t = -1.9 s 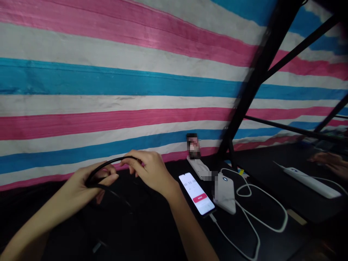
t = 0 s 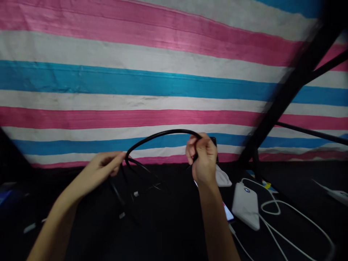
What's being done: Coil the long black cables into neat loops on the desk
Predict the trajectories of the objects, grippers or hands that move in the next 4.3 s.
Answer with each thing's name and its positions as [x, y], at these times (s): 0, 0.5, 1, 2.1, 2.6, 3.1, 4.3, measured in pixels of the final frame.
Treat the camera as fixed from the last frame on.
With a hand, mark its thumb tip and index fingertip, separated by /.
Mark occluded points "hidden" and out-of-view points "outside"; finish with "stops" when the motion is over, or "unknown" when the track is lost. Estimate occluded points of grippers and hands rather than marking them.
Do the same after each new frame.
long black cable: [130, 152] [122, 137] [128, 148] [141, 167] [141, 170] [142, 160] [137, 179]
left hand: [125, 153]/[124, 164] [83, 143]/[80, 147] [86, 143]/[87, 143] unknown
right hand: [202, 135]/[186, 142] [215, 131]/[198, 141] [210, 129]/[199, 138] [153, 158]/[150, 162] [207, 150]/[213, 150] [162, 151]/[156, 152] [209, 149]/[214, 148]

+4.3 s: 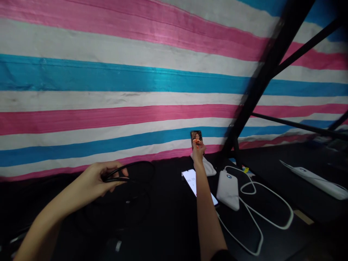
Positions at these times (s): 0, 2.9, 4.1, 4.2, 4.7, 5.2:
long black cable: [121, 180] [104, 162] [117, 163] [112, 163] [113, 160] [102, 136]
left hand: [123, 180]/[125, 179] outside [51, 149]/[62, 143] [65, 148]/[72, 145] [115, 158]/[105, 151] [72, 140]/[73, 147]
right hand: [195, 143]/[200, 141] [178, 129]/[174, 136] [127, 161]/[129, 172] [127, 159]/[130, 170] [123, 157]/[115, 161] [125, 149]/[121, 149]

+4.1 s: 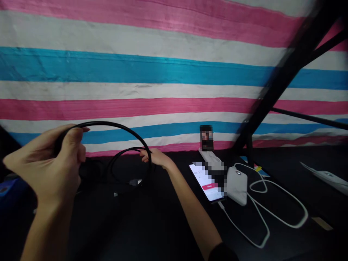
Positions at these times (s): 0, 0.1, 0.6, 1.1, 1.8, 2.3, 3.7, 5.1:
long black cable: [130, 149] [126, 148] [128, 144] [119, 122] [148, 111] [127, 122] [131, 137] [144, 152]
left hand: [81, 129]/[89, 125] [91, 129]/[96, 127] [130, 143]/[121, 136] [96, 123]/[96, 130] [135, 139]/[136, 140] [126, 141]/[124, 142] [118, 131]/[107, 151] [136, 153]/[135, 160]
right hand: [139, 149]/[140, 159] [139, 147]/[141, 157] [137, 142]/[130, 145] [140, 134]/[136, 135] [174, 127]/[171, 132] [153, 132]/[150, 135] [137, 140]/[140, 149] [159, 158]/[160, 166]

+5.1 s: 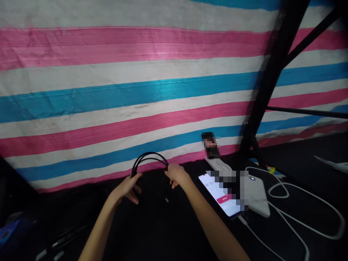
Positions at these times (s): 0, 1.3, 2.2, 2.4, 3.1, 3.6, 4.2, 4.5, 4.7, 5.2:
long black cable: [150, 170] [150, 192] stops
long black cable: hidden hidden [70, 212] [70, 209] [78, 191] [117, 153] [135, 158] [134, 176] [144, 162] [139, 176]
left hand: [141, 172]/[141, 179] [114, 189]/[108, 193] [64, 199]/[53, 199] [65, 199]/[56, 199] [76, 178]/[69, 179] [88, 155]/[97, 147] [106, 171]/[107, 181] [68, 170]/[72, 177] [44, 160]/[52, 167] [36, 158]/[55, 163]
right hand: [166, 174]/[168, 183] [159, 191]/[158, 178] [157, 205]/[154, 188] [166, 194]/[163, 180] [153, 195]/[152, 184] [134, 163]/[137, 163] [163, 140]/[162, 151] [186, 129]/[183, 137] unknown

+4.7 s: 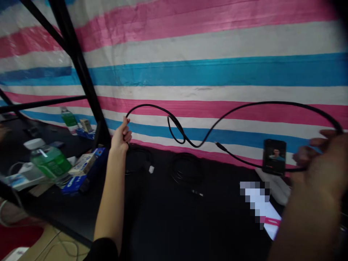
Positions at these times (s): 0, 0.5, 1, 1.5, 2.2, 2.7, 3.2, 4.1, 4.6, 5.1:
long black cable: [193, 143] [194, 151] [200, 146] [197, 145] [216, 145] [220, 152] [188, 136] [205, 135] [186, 139] [183, 121]
left hand: [127, 116]/[130, 122] [129, 112]/[134, 120] [164, 128]/[164, 141] [177, 131]/[168, 144] [186, 212]/[183, 218] [170, 158]/[156, 164] [181, 133]/[178, 133] [203, 163]/[190, 112] [175, 138]/[175, 133] [171, 125]/[161, 140]

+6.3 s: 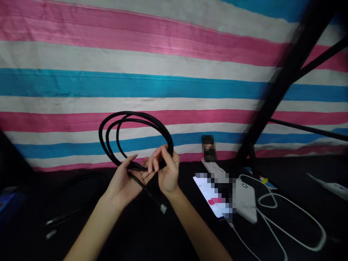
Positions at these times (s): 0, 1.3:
long black cable: [136, 127] [136, 159]
left hand: [139, 157]/[145, 158] [136, 162]/[131, 163]
right hand: [161, 146]/[152, 157] [150, 151]/[149, 158]

